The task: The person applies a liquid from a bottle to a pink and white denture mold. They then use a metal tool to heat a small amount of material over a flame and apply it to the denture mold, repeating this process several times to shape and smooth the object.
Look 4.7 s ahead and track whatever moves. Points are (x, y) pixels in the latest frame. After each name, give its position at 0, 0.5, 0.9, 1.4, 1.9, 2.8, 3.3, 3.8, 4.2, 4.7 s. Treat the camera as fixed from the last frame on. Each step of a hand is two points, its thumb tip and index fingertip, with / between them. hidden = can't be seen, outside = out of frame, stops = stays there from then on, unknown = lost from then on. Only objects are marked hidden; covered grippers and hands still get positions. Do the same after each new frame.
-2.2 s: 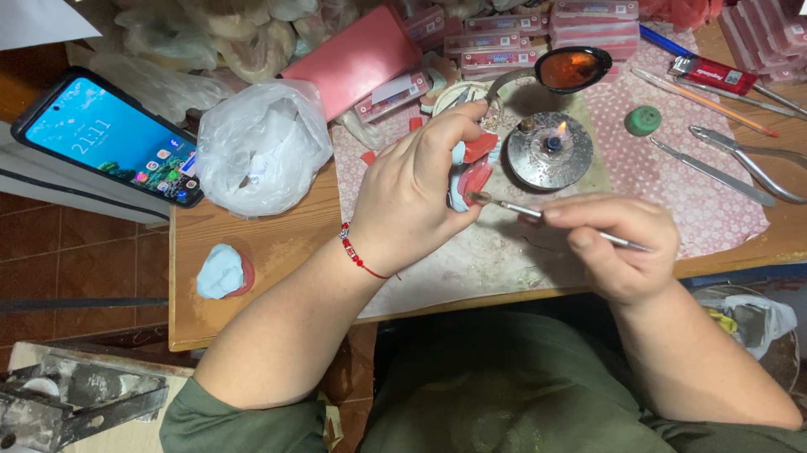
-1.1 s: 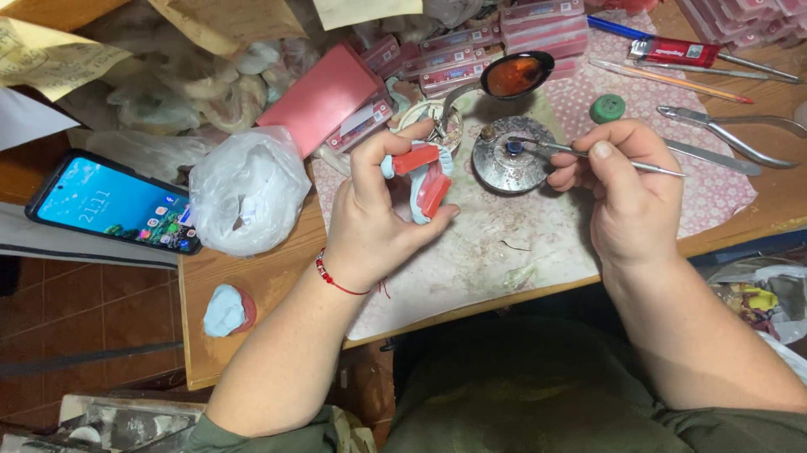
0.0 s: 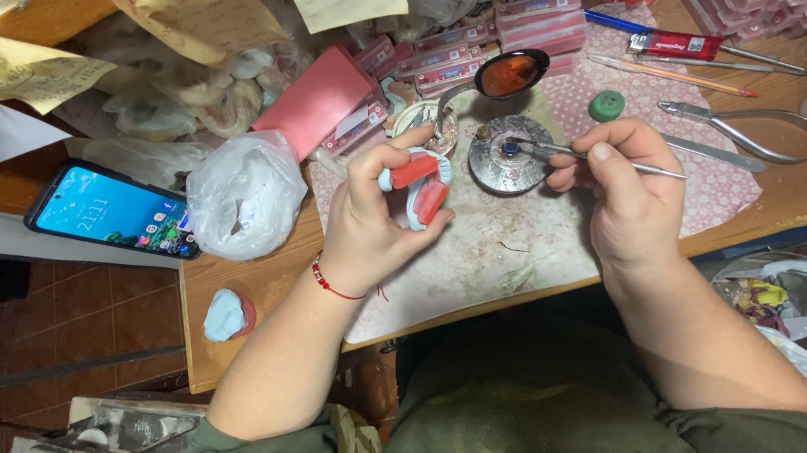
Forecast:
metal wax spatula: (598, 157) (597, 157) (593, 162) (535, 203) (522, 217) (514, 235) (585, 151) (596, 90) (516, 195) (509, 201)
left hand: (450, 211)/(402, 165) (446, 209)/(408, 161) (448, 209)/(414, 162) (442, 206)/(422, 161) (443, 213)/(419, 145) (439, 216)/(415, 149) (442, 209)/(413, 142) stops
right hand: (593, 146)/(583, 146) (593, 147)/(584, 145) (589, 154)/(581, 149) (539, 205)/(520, 193) (525, 223)/(507, 212) (515, 238)/(499, 225) (578, 146)/(565, 137) (601, 78)/(585, 78) (523, 189)/(505, 186) (510, 206)/(494, 198)

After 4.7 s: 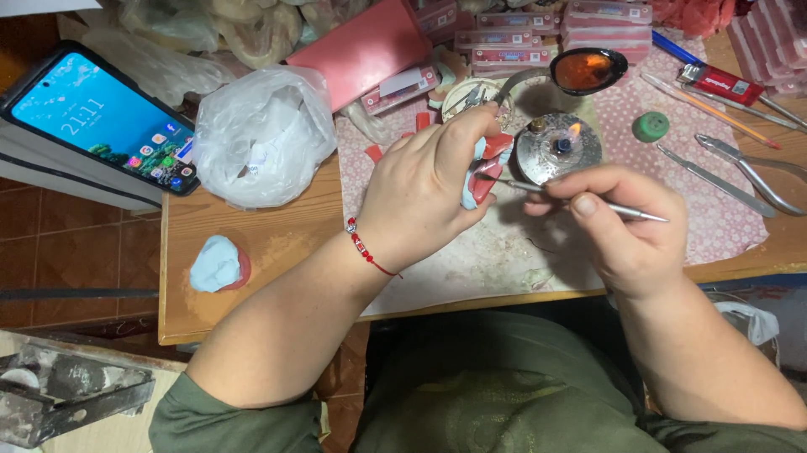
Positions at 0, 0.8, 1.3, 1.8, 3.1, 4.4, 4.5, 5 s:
metal wax spatula: (572, 198) (695, 144) (581, 195) (562, 211) (569, 219) (564, 209) (574, 199) (562, 202)
left hand: (482, 197)/(487, 118) (489, 179)/(486, 117) (484, 189)/(487, 117) (485, 198)/(486, 116) (487, 180)/(486, 111) (484, 194)/(487, 113) (487, 189)/(487, 113) (484, 201)/(488, 117)
right hand: (574, 203)/(554, 192) (692, 128)/(664, 128) (588, 198)/(567, 187) (578, 215)/(552, 202) (590, 221)/(567, 209) (574, 219)/(556, 198) (579, 217)/(560, 195) (580, 214)/(556, 198)

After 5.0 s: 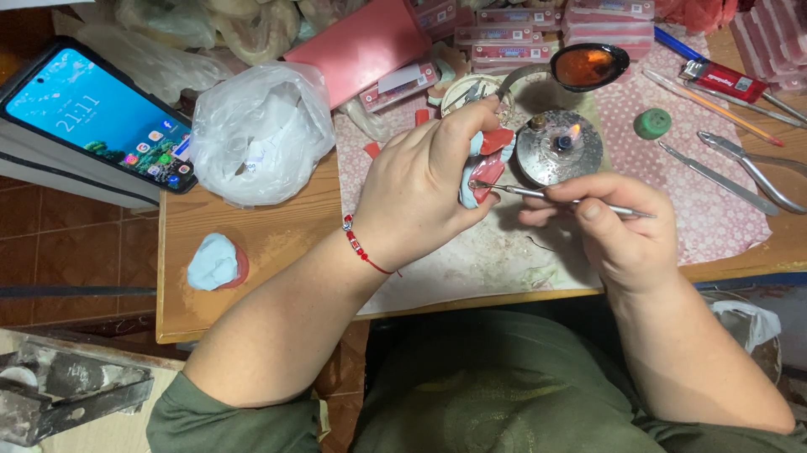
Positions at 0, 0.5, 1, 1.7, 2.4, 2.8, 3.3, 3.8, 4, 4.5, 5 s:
blue dental cast with red wax rims: (487, 166) (481, 158) (483, 156) (482, 155) (486, 156) (492, 161) (499, 172) (499, 170) (499, 175) (502, 185) (502, 183)
metal wax spatula: (564, 199) (719, 142) (700, 111) (723, 155) (657, 188) stops
left hand: (484, 198)/(489, 112) (490, 178)/(486, 101) (490, 188)/(484, 115) (492, 195)/(481, 116) (503, 199)/(483, 121) (517, 214)/(483, 129) (519, 205)/(501, 135) (506, 201)/(509, 112) (501, 206)/(508, 110) (508, 214)/(519, 127) (507, 214)/(517, 120)
right hand: (582, 211)/(558, 194) (711, 132)/(681, 120) (702, 111)/(695, 98) (690, 198)/(698, 136) (650, 189)/(644, 181) (676, 181)/(686, 184) (678, 180)/(696, 187) stops

